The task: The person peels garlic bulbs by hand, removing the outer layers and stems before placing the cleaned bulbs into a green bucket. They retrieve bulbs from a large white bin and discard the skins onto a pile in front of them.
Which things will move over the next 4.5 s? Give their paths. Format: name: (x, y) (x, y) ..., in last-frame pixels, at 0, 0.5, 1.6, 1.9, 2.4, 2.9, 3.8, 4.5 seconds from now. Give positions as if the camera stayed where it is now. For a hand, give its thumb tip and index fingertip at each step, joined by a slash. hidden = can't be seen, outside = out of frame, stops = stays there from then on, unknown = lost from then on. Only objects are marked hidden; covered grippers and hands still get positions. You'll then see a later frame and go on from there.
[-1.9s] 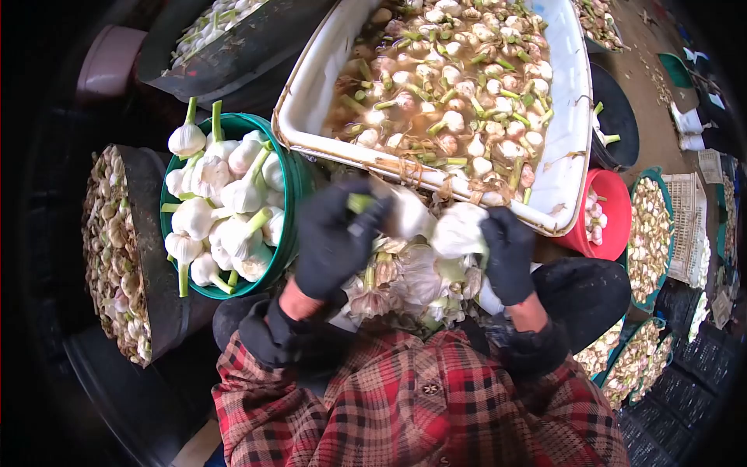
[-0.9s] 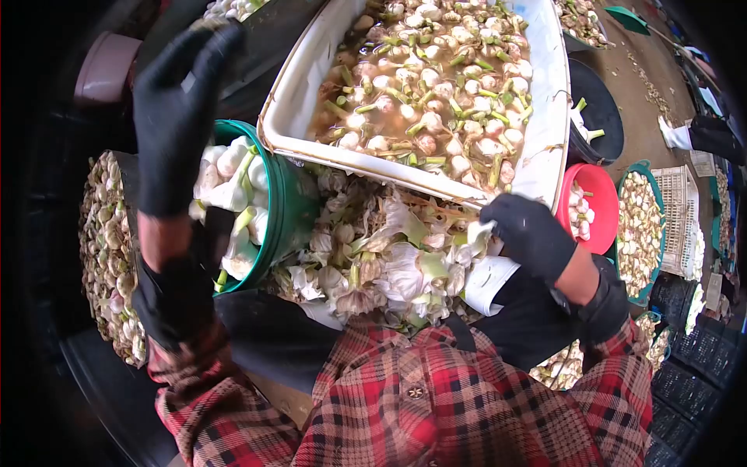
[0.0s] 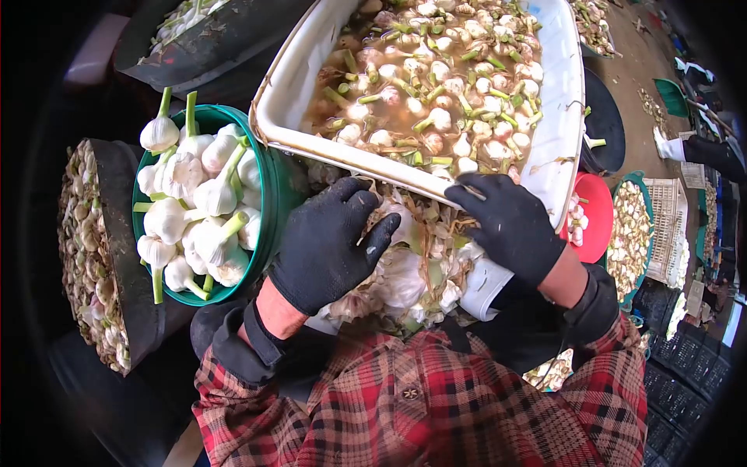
garlic bulb: hidden hidden (396, 93) (377, 128) (338, 159) (358, 173) (367, 180) (376, 188)
left hand: (384, 222)/(372, 205) (403, 244)/(393, 239) (398, 226)/(399, 200) (344, 158)/(376, 143) (357, 171)/(335, 143) (370, 186)/(347, 170) (384, 198)/(362, 168) (390, 209)/(367, 176)
right hand: (475, 217)/(461, 193) (414, 149)/(389, 133) (412, 92)/(412, 91) (411, 128)/(394, 104) (381, 164)/(383, 149) (397, 174)/(401, 176) (409, 189)/(410, 177) (414, 200)/(419, 191)

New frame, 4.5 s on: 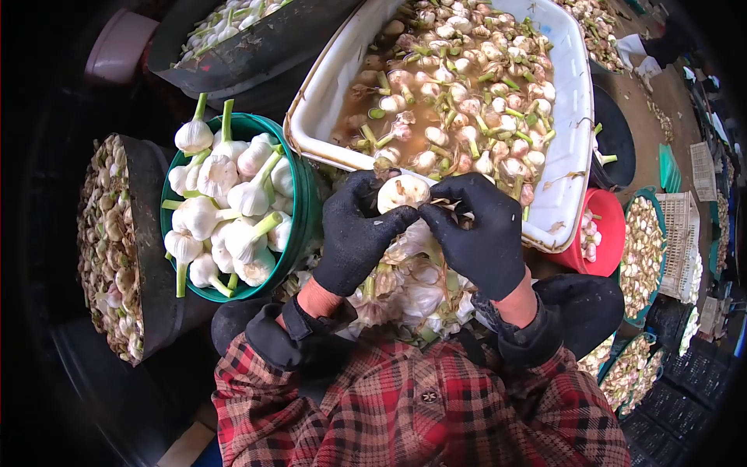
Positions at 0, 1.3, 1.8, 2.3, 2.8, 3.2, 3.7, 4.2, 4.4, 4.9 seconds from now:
garlic bulb: (403, 195) (416, 197) (418, 215) (425, 215) (428, 238) (438, 254) (405, 289) hidden hidden hidden
garlic bulb: hidden hidden hidden hidden hidden hidden hidden hidden (404, 100) (393, 133)
left hand: (415, 214)/(394, 185) (401, 203)/(416, 179) (428, 233)/(421, 208) (425, 240)/(429, 200) (432, 257)/(429, 227) (427, 274)/(435, 224) (386, 276)/(399, 261) (358, 133)/(383, 120) (394, 170)/(412, 170) (365, 148)/(397, 143)
right hand: (436, 206)/(441, 197) (452, 210)/(451, 189) (446, 217)/(449, 210) (442, 218)/(448, 199) (452, 219)/(452, 215) (461, 215)/(456, 217) (503, 223)/(506, 218) (429, 135)/(434, 124) (398, 95)/(410, 91) (429, 139)/(418, 123)

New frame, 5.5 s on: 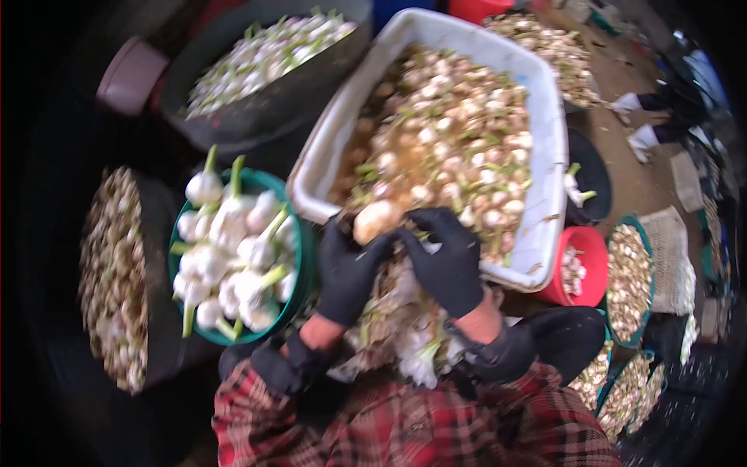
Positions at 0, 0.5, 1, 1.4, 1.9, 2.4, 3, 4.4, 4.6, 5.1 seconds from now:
garlic bulb: (377, 221) (404, 244) (401, 244) (415, 270) (417, 256) (416, 260) (419, 280) (423, 296) (421, 294) (411, 294)
left hand: (386, 235)/(367, 212) (413, 266)/(404, 236) (398, 260)/(386, 237) (416, 285)/(408, 253) (410, 271)/(420, 238) (414, 267)/(427, 252) (423, 300)/(427, 266) (424, 314)/(430, 273) (419, 314)/(424, 270) (399, 296)/(419, 269)
right hand: (404, 231)/(415, 214) (421, 240)/(416, 224) (430, 244)/(436, 234) (465, 240)/(468, 239) (446, 265)/(453, 245) (440, 265)/(438, 254) (444, 271)/(446, 269) (443, 271)/(442, 275) (441, 270)/(440, 274) (452, 288)/(455, 286)

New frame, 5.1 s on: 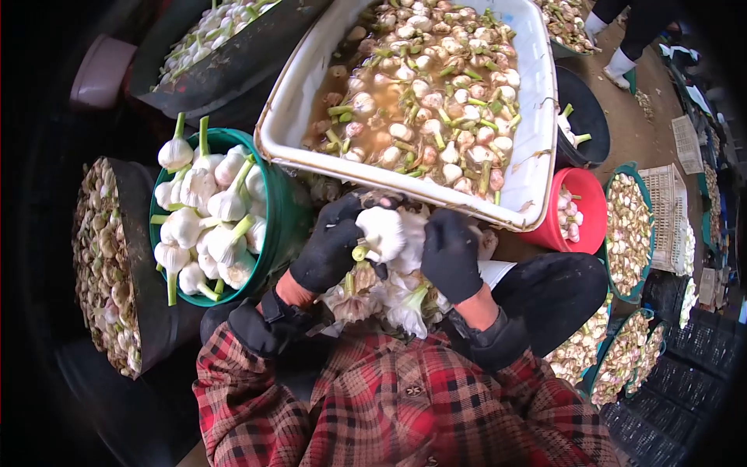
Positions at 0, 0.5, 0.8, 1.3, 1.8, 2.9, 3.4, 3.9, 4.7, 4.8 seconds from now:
garlic bulb: (379, 232) (399, 228) (540, 140) hidden hidden hidden hidden hidden hidden hidden
garlic bulb: hidden hidden hidden hidden (366, 109) (359, 174) (370, 185) (374, 194) (388, 222) (389, 224)
left hand: (364, 234)/(388, 205) (414, 256)/(411, 216) (414, 257)/(410, 248) (409, 286)/(410, 256) (402, 258)/(397, 239) (359, 193)/(344, 157) (374, 205)/(362, 168) (352, 186)/(373, 161) (396, 243)/(391, 197) (393, 247)/(387, 190)
right hand: (431, 226)/(433, 223) (427, 223)/(428, 209) (572, 148)/(570, 143) (436, 131)/(421, 113) (370, 119)/(370, 98) (388, 182)/(386, 174) (404, 186)/(409, 185) (432, 181)/(426, 164) (408, 203)/(412, 199) (408, 202)/(414, 198)

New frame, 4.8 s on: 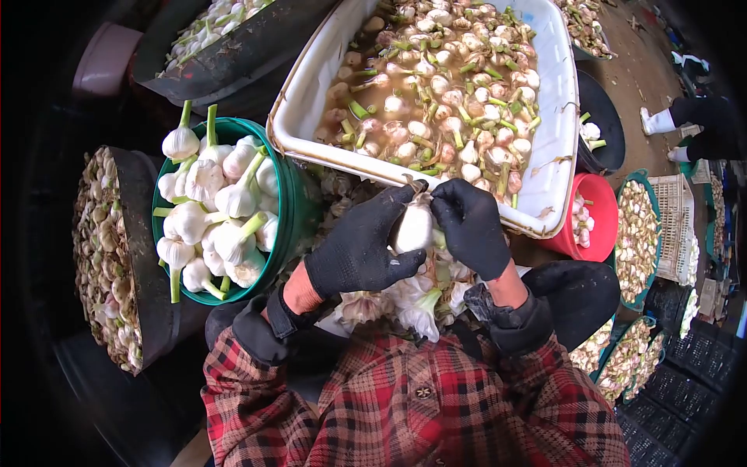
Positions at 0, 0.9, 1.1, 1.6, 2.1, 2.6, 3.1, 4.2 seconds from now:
garlic bulb: (413, 228) (388, 212) (409, 227) (574, 117) hidden hidden hidden hidden
garlic bulb: hidden hidden hidden hidden hidden (463, 41) (441, 86) (389, 182)
left hand: (417, 253)/(413, 192) (374, 203)/(380, 190) (400, 209)/(403, 192) (424, 242)/(417, 240) (416, 288)/(415, 265) (410, 286)/(410, 268) (412, 204)/(401, 172) (389, 190)/(372, 158)
right hand: (433, 205)/(439, 201) (417, 246)/(423, 223) (409, 247)/(417, 199) (595, 118)/(597, 115) (548, 71)/(547, 61) (456, 56)/(454, 49) (442, 95)/(443, 74) (424, 184)/(427, 181)

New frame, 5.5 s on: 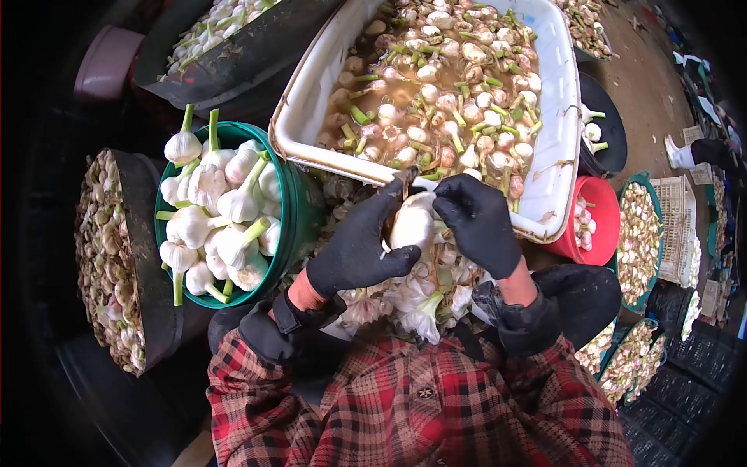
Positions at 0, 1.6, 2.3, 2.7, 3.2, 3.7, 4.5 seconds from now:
garlic bulb: (413, 223) (274, 109) hidden hidden hidden hidden hidden
garlic bulb: (473, 53) (473, 53) (453, 46) (481, 64) (462, 169) (462, 173) (457, 188)
left hand: (418, 253)/(416, 187) (205, 95)/(212, 77) (450, 186)/(434, 155) (465, 189)/(454, 154) (467, 183)/(451, 154) (459, 194)/(447, 156) (435, 204)/(432, 166)
right hand: (437, 208)/(440, 195) (491, 266)/(487, 263) (465, 56)/(464, 40) (472, 71)/(484, 59) (506, 150)/(490, 185) (496, 193)/(502, 193) (489, 205)/(502, 199)

